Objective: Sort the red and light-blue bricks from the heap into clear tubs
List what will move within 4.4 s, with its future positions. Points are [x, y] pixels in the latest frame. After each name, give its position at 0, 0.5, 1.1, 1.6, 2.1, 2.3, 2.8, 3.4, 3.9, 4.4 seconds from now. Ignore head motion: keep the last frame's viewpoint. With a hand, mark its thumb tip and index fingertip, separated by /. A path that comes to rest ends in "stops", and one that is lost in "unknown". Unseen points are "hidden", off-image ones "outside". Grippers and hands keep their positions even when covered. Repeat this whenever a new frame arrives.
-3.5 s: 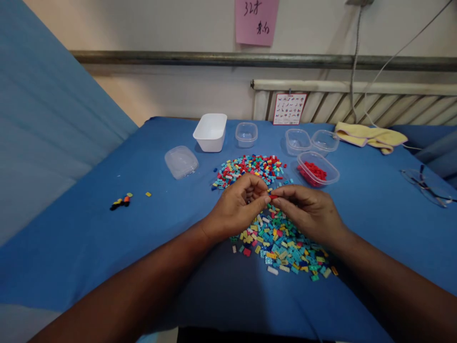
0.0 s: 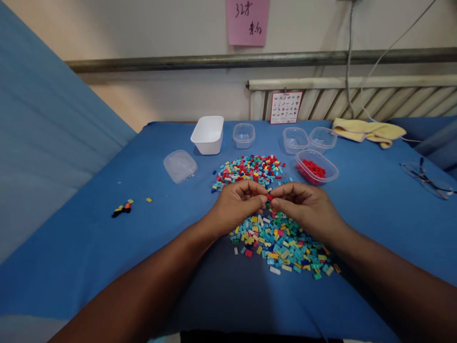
small red brick piece: [270, 197] [270, 199] [270, 199] [275, 188] [329, 149] hidden hidden hidden hidden hidden
left hand: [272, 200]/[266, 196] [270, 203]/[267, 201] [270, 202]/[268, 203] [260, 188]/[262, 180] [232, 166]/[234, 162] [225, 165]/[228, 164] [231, 185]/[235, 187] [253, 195]/[256, 192] [256, 196]/[261, 194] [271, 204]/[272, 190]
right hand: [269, 203]/[271, 198] [271, 203]/[270, 199] [271, 202]/[270, 199] [276, 190]/[278, 187] [333, 152]/[330, 148] [330, 157]/[326, 152] [283, 207]/[275, 204] [279, 206]/[273, 204] [277, 206]/[271, 201] [273, 201]/[270, 201]

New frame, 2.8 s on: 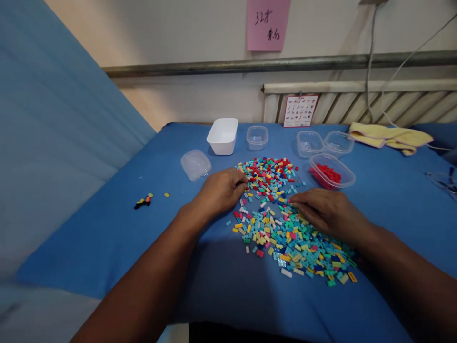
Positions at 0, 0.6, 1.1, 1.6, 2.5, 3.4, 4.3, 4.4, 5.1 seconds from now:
left hand: [244, 184]/[248, 186] [265, 194]/[268, 192] [270, 196]/[274, 194] [284, 204]/[286, 190] [268, 201]/[267, 202] [283, 203]/[282, 200] [285, 201]/[287, 196] [285, 201]/[288, 196] [279, 188]/[280, 181]
right hand: [296, 208]/[288, 205] [293, 207]/[286, 205] [290, 207]/[284, 201] [286, 201]/[283, 201] [286, 199]/[287, 199] [286, 201]/[284, 200] [286, 199]/[285, 200] stops

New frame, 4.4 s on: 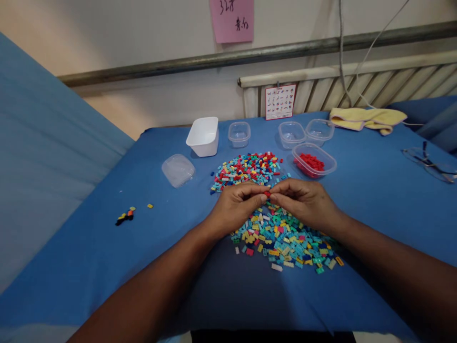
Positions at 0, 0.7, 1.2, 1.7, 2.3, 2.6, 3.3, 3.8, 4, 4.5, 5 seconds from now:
small red brick piece: [268, 194] [269, 190] [272, 191] [273, 191] [269, 192] [268, 193] [268, 193] [268, 193] [268, 194] [268, 194] [284, 171]
left hand: [269, 199]/[272, 192] [262, 187]/[263, 178] [260, 198]/[264, 197] [262, 195]/[262, 194] [271, 200]/[270, 187] [273, 200]/[268, 189] [269, 196]/[266, 192] [269, 197]/[267, 191] [269, 198]/[267, 193] [270, 198]/[267, 195] [256, 186]/[257, 178]
right hand: [271, 197]/[269, 199] [272, 194]/[272, 194] [273, 191]/[273, 187] [272, 193]/[273, 189] [272, 195]/[271, 193] [272, 196]/[271, 194] [274, 196]/[269, 194] [276, 197]/[269, 197] [275, 198]/[268, 197] [274, 198]/[267, 197] [291, 178]/[289, 173]

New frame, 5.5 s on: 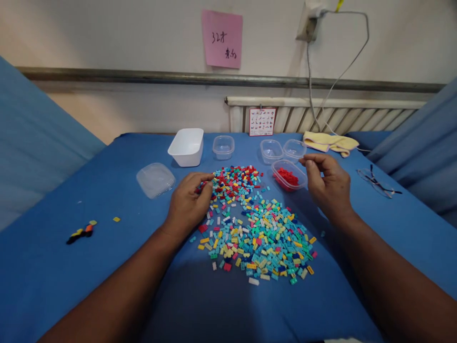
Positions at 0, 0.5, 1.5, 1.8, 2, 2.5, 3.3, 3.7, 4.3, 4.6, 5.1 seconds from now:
small red brick: hidden hidden hidden hidden [247, 199] [249, 208] [297, 167] hidden hidden hidden hidden
left hand: [211, 183]/[215, 179] [223, 196]/[228, 194] [232, 198]/[230, 201] [235, 197]/[234, 202] [248, 202]/[245, 206] [255, 208]/[250, 202] [210, 181]/[211, 180] [215, 199]/[219, 201] [210, 205]/[218, 205] [208, 207]/[214, 208] [215, 201]/[214, 204]
right hand: [308, 163]/[304, 157] [261, 216]/[251, 210] [258, 218]/[252, 217] [257, 215]/[250, 211] [254, 217]/[246, 201] [254, 216]/[248, 210] [299, 172]/[296, 166] [296, 176]/[294, 169] [269, 211]/[264, 207] [266, 216]/[261, 214] [264, 220]/[258, 218]

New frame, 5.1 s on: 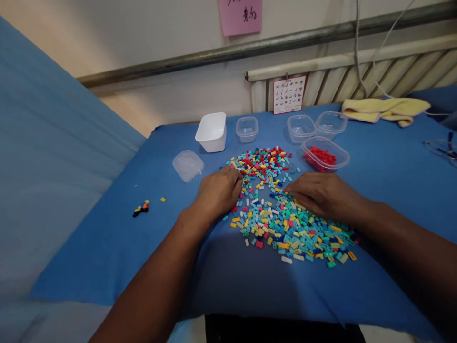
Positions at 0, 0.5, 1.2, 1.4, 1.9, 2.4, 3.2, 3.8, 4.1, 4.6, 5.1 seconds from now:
small red brick: hidden hidden hidden [277, 192] [279, 190] [334, 142] hidden hidden hidden hidden hidden
left hand: [240, 181]/[239, 184] [246, 183]/[245, 187] [249, 182]/[250, 186] [275, 192]/[276, 195] [284, 193]/[282, 186] [226, 155]/[226, 154] [226, 182]/[229, 181] [233, 180]/[235, 179] [236, 182]/[238, 181] [230, 184]/[236, 183] [233, 185]/[238, 185]
right hand: [292, 199]/[285, 196] [290, 198]/[285, 197] [288, 197]/[281, 195] [283, 202]/[276, 195] [283, 200]/[277, 195] [336, 146]/[334, 145] [334, 150]/[329, 143] [306, 181]/[300, 176] [306, 180]/[300, 177] [305, 181]/[298, 180] [302, 184]/[295, 181]

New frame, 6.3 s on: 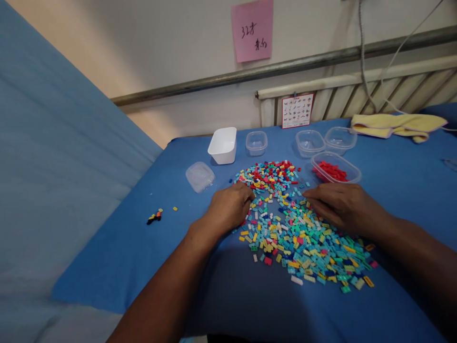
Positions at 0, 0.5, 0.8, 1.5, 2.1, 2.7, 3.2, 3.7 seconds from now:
small red brick: hidden [289, 209] [286, 213] [346, 158] hidden hidden hidden hidden
left hand: [246, 200]/[252, 202] [299, 216]/[292, 213] [297, 221]/[289, 201] [268, 189]/[268, 185] [258, 182]/[259, 177] [275, 199]/[276, 192] [297, 237]/[295, 210] unknown
right hand: [311, 203]/[304, 199] [294, 226]/[289, 217] [294, 226]/[287, 219] [348, 167]/[344, 159] [349, 169]/[345, 162] [297, 204]/[287, 198] [298, 208]/[285, 200] [298, 212]/[292, 210]

